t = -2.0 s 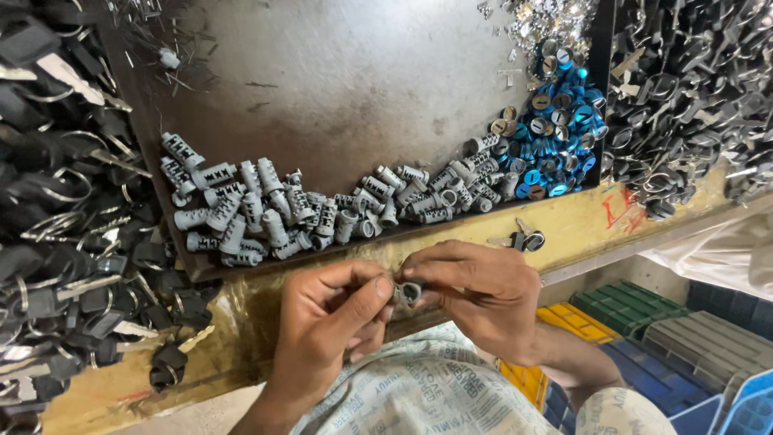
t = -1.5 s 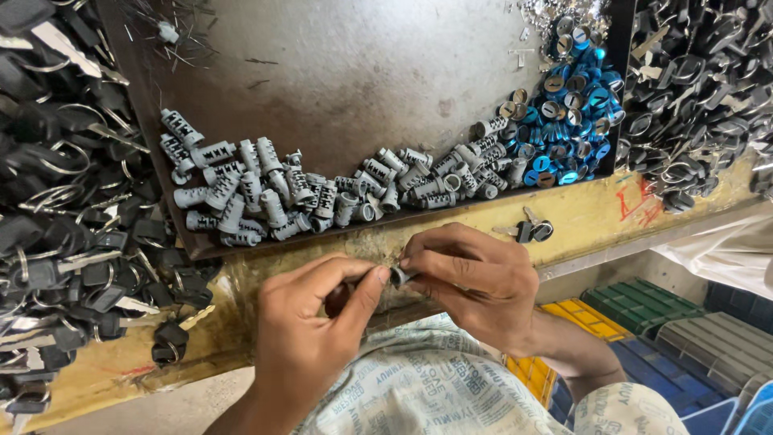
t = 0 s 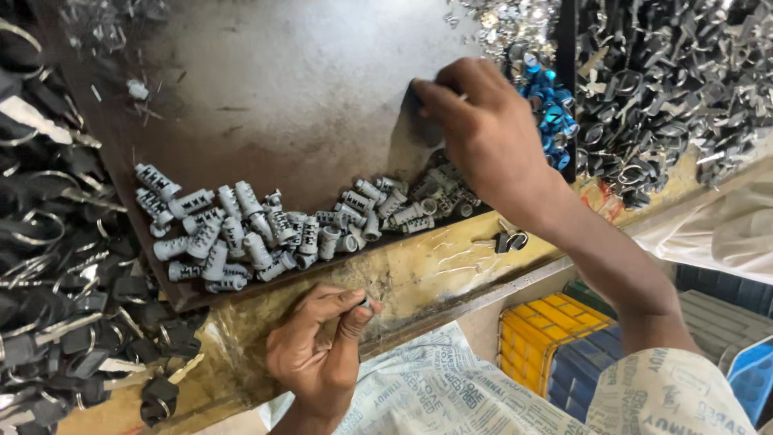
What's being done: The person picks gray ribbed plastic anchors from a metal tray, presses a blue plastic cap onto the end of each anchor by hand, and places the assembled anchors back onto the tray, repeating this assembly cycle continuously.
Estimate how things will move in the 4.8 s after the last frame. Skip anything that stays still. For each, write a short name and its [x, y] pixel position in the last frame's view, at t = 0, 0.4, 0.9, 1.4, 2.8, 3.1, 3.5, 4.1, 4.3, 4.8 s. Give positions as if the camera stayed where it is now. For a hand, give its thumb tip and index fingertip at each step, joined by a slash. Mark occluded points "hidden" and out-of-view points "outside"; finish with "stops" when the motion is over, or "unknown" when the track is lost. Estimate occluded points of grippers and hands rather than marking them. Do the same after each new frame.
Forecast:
gray slotted lock cylinder: [365, 302] [377, 306] [382, 310] hidden [384, 326] [375, 336] [374, 314] [373, 281] stops
blue metal cap: hidden hidden [415, 253] [415, 337] [395, 325] [383, 335] [382, 312] [381, 278] stops
black-headed keys on a ring: [508, 240] [508, 240] [508, 240] [508, 240] [435, 324] [408, 333] [389, 293] [396, 263] stops
left hand: [364, 303]/[360, 296] [376, 304]/[370, 297] [381, 313]/[377, 306] [407, 346]/[397, 336] [395, 326]/[395, 307] [367, 338]/[375, 314] [367, 309]/[372, 278] [376, 292]/[370, 282] [381, 299]/[392, 292] [357, 299]/[353, 303]
right hand: [443, 113]/[425, 84] [442, 239]/[455, 244] [438, 273]/[429, 244] [412, 343]/[417, 320] [444, 324]/[443, 326] [424, 336]/[423, 330] [410, 285]/[406, 271] [461, 73]/[457, 80] [427, 278]/[422, 266] [385, 34]/[354, 20]

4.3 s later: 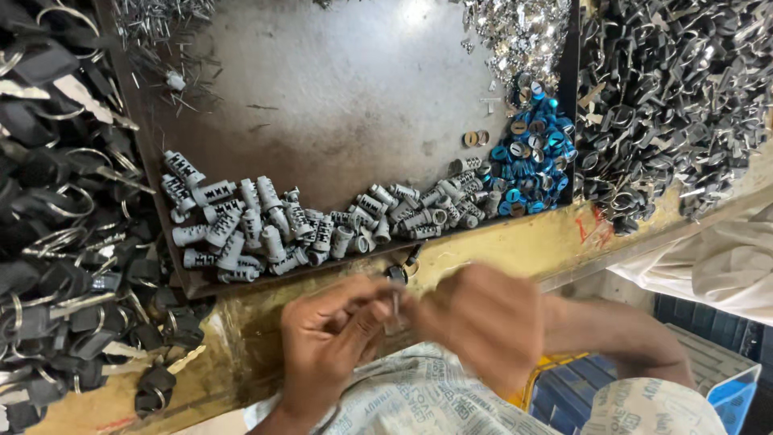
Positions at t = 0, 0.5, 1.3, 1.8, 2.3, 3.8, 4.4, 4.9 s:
left hand: [384, 303]/[395, 297] [359, 302]/[355, 306] [370, 305]/[379, 312] [392, 302]/[387, 298] [383, 295]/[374, 291] [344, 305]/[354, 300] [367, 310]/[369, 302] [370, 319]/[374, 314]
right hand: [429, 286]/[426, 273] [407, 53]/[380, 38] [410, 303]/[411, 294] [416, 301]/[409, 296] [398, 285]/[396, 270] [359, 263]/[360, 241] [388, 304]/[395, 291] [391, 329]/[403, 312]

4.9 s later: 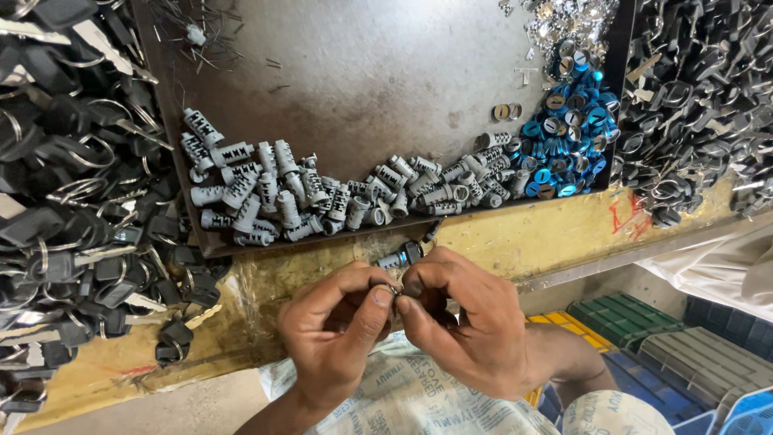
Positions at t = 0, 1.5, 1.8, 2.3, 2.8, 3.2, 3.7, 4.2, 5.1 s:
gray slotted lock cylinder: hidden [396, 225] [413, 287] [409, 287] [397, 285] [409, 282] [381, 284] [384, 279] [404, 342]
blue metal cap: [500, 112] [500, 112] [500, 112] [500, 112] [500, 112] [500, 112] [498, 102] [446, 89] [407, 333]
left hand: [382, 291]/[387, 287] [353, 284]/[370, 287] [377, 284]/[392, 297] [383, 285]/[387, 294] [380, 289]/[376, 287] [424, 300]/[406, 278] [367, 278]/[373, 273] [375, 277]/[377, 267] [400, 334]/[393, 312]
right hand: [402, 303]/[416, 286] [416, 226]/[411, 209] [418, 286]/[425, 262] [424, 285]/[401, 264] [448, 293]/[397, 268] [431, 288]/[404, 258] [506, 104]/[512, 92] [470, 107]/[467, 78] [413, 365]/[417, 318]

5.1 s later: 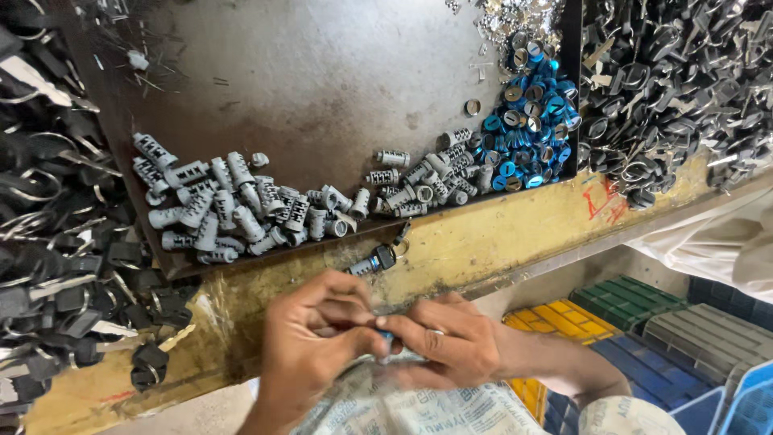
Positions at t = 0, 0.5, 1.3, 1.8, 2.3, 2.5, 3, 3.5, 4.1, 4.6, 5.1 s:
black-headed keys on a ring: [391, 249] [391, 249] [402, 309] [380, 301] hidden hidden hidden hidden hidden hidden hidden
gray slotted lock cylinder: [383, 344] [361, 296] [347, 298] [366, 303] hidden hidden hidden hidden hidden hidden hidden
blue metal cap: [384, 335] [371, 293] [354, 296] [370, 303] hidden hidden hidden hidden hidden hidden hidden
left hand: [380, 336]/[371, 315] [373, 295]/[375, 281] [357, 303]/[360, 278] [347, 319]/[356, 290] [288, 279]/[304, 264] [285, 278]/[301, 271] [282, 276]/[299, 269] [289, 273]/[305, 269] [292, 273]/[308, 270] [367, 301]/[378, 297] [339, 278]/[346, 273]
right hand: [393, 367]/[392, 319] [413, 274]/[418, 255] [422, 308]/[410, 296] [411, 310]/[386, 291] outside outside outside outside [490, 13]/[497, 12] [394, 293]/[387, 285] outside

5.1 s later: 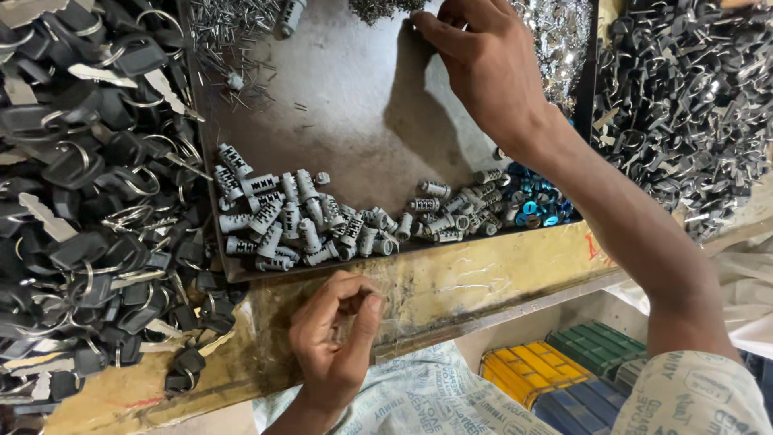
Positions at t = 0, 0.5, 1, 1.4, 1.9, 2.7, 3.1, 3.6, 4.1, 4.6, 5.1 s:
left hand: [375, 297]/[381, 294] [375, 301]/[380, 305] [383, 313]/[384, 316] [389, 311]/[386, 316] [367, 294]/[373, 301] [363, 291]/[362, 294] [357, 294]/[358, 294] [357, 294]/[359, 293] [360, 293]/[358, 294] [365, 292]/[365, 287] [382, 294]/[397, 294]
right hand: [445, 38]/[424, 26] [416, 82]/[411, 76] [414, 327]/[411, 311] [410, 323]/[410, 313] [406, 163]/[384, 153] [322, 110]/[311, 103] [307, 129]/[304, 122] [324, 107]/[322, 101] [372, 110]/[360, 92] [396, 109]/[396, 90] [424, 307]/[438, 295]

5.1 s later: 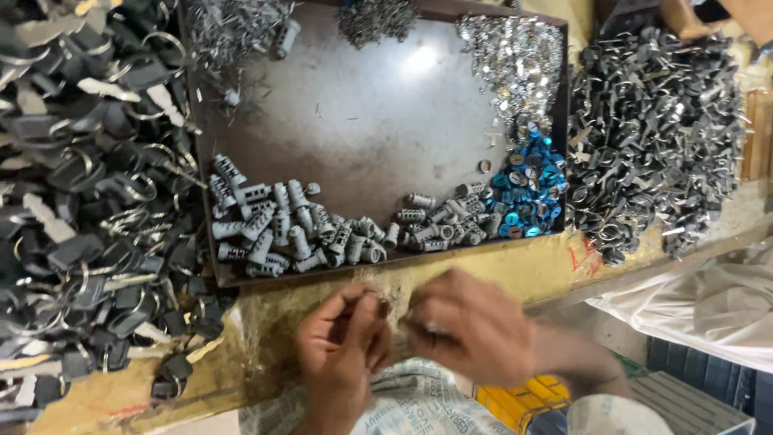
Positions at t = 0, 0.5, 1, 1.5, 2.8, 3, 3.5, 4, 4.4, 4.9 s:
gray slotted lock cylinder: [287, 37] [287, 37] hidden hidden [399, 320] [396, 321] [393, 327] [360, 320] [355, 331] [354, 327]
silver metal cap: [484, 167] [484, 167] [484, 167] [484, 167] [484, 167] [484, 167] [484, 167] [484, 167] [476, 161] [484, 144]
left hand: [369, 303]/[383, 304] [383, 312]/[395, 304] [369, 312]/[379, 310] [332, 313]/[343, 315] [376, 318]/[377, 326] [381, 322]/[376, 329] [378, 327]/[371, 329] [354, 326]/[350, 321] [346, 330]/[343, 319] [349, 330]/[343, 317]
right hand: [407, 314]/[420, 301] [401, 298]/[417, 299] [389, 314]/[382, 304] [287, 43]/[297, 40] [397, 317]/[429, 310] [394, 322]/[425, 312] [388, 333]/[406, 318] [369, 329]/[371, 313] [488, 152]/[483, 155] [516, 135]/[512, 130]

